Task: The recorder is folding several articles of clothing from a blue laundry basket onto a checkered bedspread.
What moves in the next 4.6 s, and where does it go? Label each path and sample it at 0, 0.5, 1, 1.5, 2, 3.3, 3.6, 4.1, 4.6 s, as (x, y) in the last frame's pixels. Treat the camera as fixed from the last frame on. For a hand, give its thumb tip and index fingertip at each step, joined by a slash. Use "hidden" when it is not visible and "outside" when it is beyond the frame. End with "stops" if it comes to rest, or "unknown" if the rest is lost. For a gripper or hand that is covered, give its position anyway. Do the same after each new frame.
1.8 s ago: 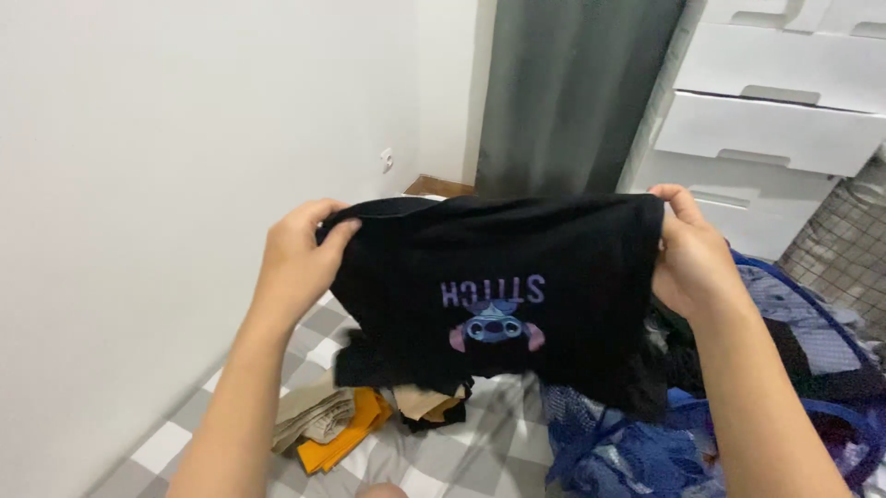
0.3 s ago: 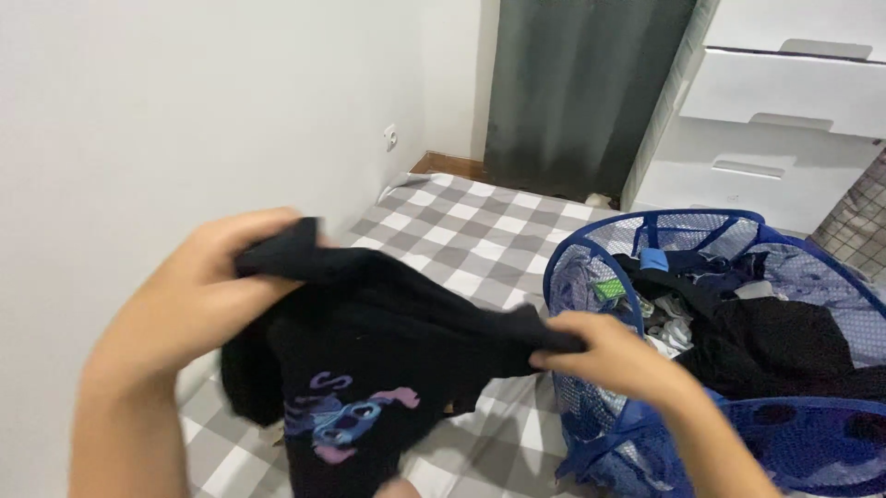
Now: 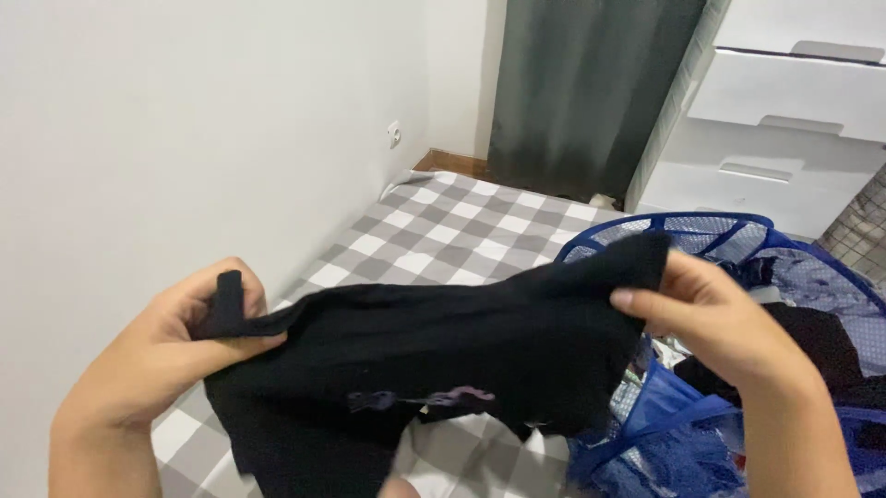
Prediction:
black Stitch T-shirt: (429, 367) (456, 381) (448, 404) (443, 408) (434, 383) (448, 373) (440, 364) (438, 366) (436, 357)
left hand: (274, 336)/(247, 315) (354, 344)/(356, 335) (363, 381)/(360, 368) (391, 466)/(358, 461) (348, 435)/(350, 425) (427, 380)/(403, 347) (460, 406)/(450, 352) (438, 344)/(432, 325) (458, 372)/(457, 347)
right hand: (608, 302)/(602, 295) (546, 295)/(541, 286) (530, 386)/(527, 380) (532, 452)/(555, 413) (532, 376)/(523, 375) (481, 372)/(481, 359) (482, 379)/(465, 370) (473, 371)/(466, 370) (679, 284)/(667, 280)

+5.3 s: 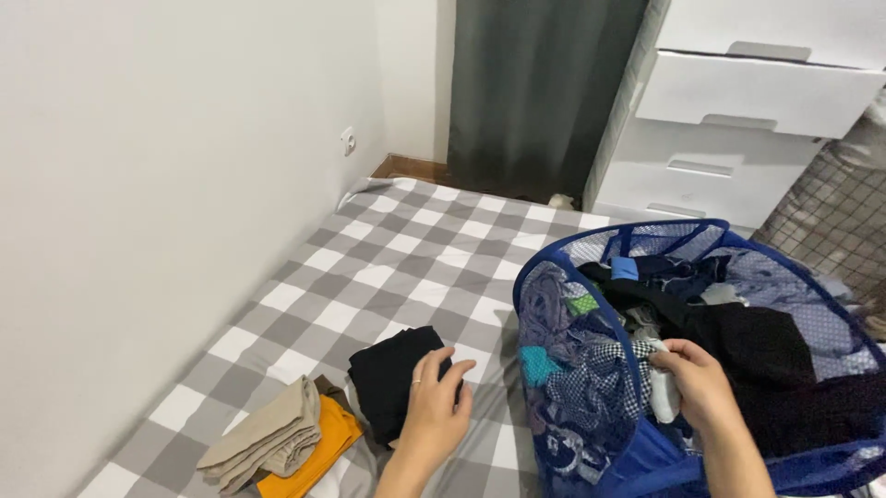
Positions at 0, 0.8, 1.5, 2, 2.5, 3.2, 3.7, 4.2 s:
rust-brown small garment: hidden (594, 386) (594, 386) (596, 381) (646, 288) (526, 343) (642, 352) (689, 303)
mint green small garment: hidden (583, 388) (583, 388) (583, 388) (583, 388) hidden hidden (834, 182)
blue mesh laundry basket: (692, 360) (692, 373) (687, 358) (686, 364) (686, 362) (712, 364) (714, 375) (712, 383)
black-and-white gingham garment: (623, 367) (581, 422) (720, 474) stops
pale grey and white bib: (662, 387) (653, 341) stops
left hand: (466, 387)/(468, 363) (601, 463)/(601, 435) (563, 473)/(553, 458) (569, 482)/(556, 469) (582, 461)/(569, 447) (493, 346)/(480, 307) (623, 428)/(620, 380) (663, 419)/(639, 360)
right hand: (654, 353)/(651, 350) (555, 453)/(540, 434) (619, 373)/(620, 368) (595, 388)/(608, 361) (689, 273)/(675, 264) (638, 311)/(625, 305) (642, 355)/(631, 344) outside/(865, 182)

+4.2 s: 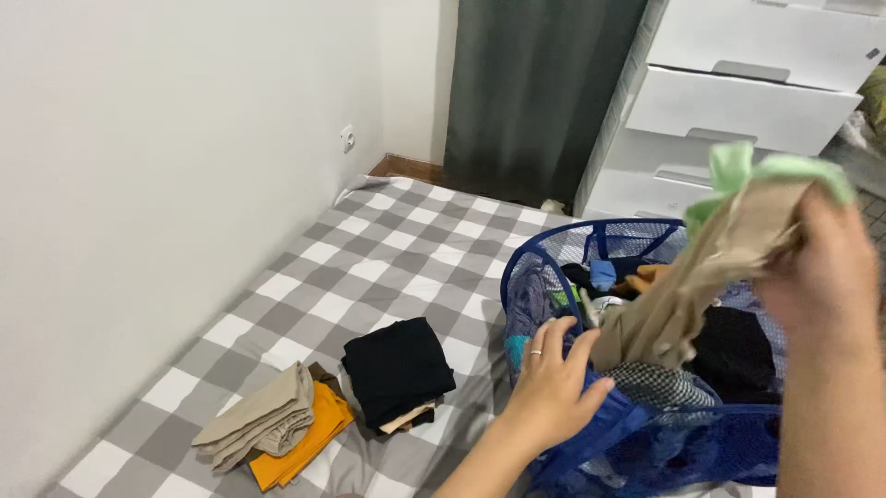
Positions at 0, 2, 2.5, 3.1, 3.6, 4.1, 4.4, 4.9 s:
beige baby bodysuit: (692, 284) (379, 375) (356, 340) (410, 384) (339, 428) (379, 427) (449, 445) (424, 393)
mint green small garment: (748, 177) (651, 322) stops
right hand: (797, 197)/(779, 180) (466, 414)/(474, 377) (489, 378)/(487, 352) (601, 346)/(586, 341) (493, 358)/(418, 377) (500, 351)/(480, 300) (444, 410)/(394, 366) (536, 325)/(531, 327)

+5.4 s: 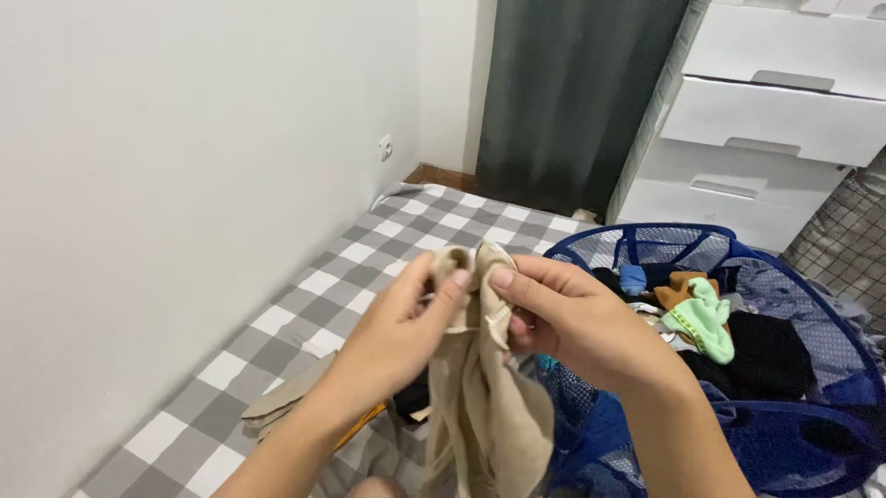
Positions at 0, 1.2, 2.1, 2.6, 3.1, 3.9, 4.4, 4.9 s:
beige baby bodysuit: (485, 373) (472, 368) (444, 389) (490, 409) (484, 439) (470, 454) (446, 437) (436, 451)
left hand: (457, 275)/(462, 286) (424, 285)/(423, 269) (392, 336)/(400, 287) (466, 458)/(457, 374) outside/(464, 443) (461, 453)/(451, 408) (436, 445)/(421, 405) outside/(419, 464)
right hand: (499, 272)/(480, 293) (535, 316)/(489, 315) (531, 336)/(487, 354) unknown

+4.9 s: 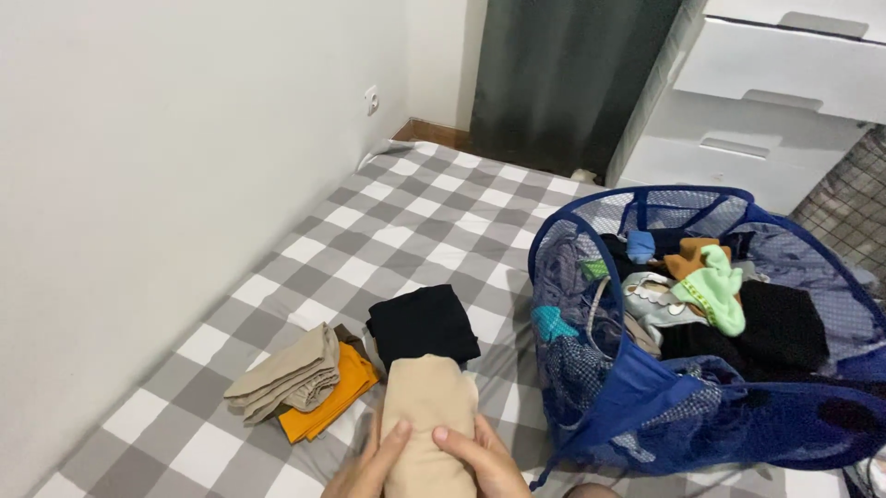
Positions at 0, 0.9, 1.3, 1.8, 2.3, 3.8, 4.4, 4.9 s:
beige baby bodysuit: (429, 419) (481, 336) (489, 323) stops
mauve camisole: hidden hidden (584, 326) (567, 281) (777, 172) (545, 301) (512, 231) (478, 252)
blue mesh laundry basket: (706, 332) (706, 332) (706, 332) (679, 311) (713, 329) stops
left hand: (393, 466)/(413, 430) (477, 318)/(457, 304) (509, 289)/(493, 259) (551, 334)/(558, 284) (699, 272)/(656, 209) (466, 158)/(488, 143) (401, 325)/(409, 300) (283, 173)/(272, 169)

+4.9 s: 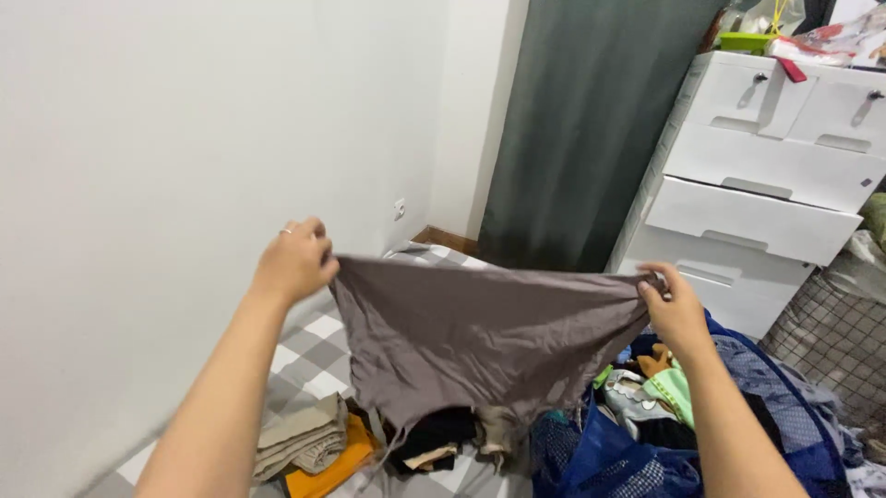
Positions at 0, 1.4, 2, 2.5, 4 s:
mauve camisole: (478, 336) (471, 332) (440, 304) (423, 410) (383, 416)
left hand: (332, 261)/(323, 257) (473, 252)/(477, 235) (369, 232)/(388, 206) (350, 437)/(361, 423) (338, 417)/(366, 407)
right hand: (640, 285)/(641, 276) (500, 270)/(495, 249) (508, 280)/(517, 275) (496, 453)/(486, 419) (411, 397)/(402, 385)

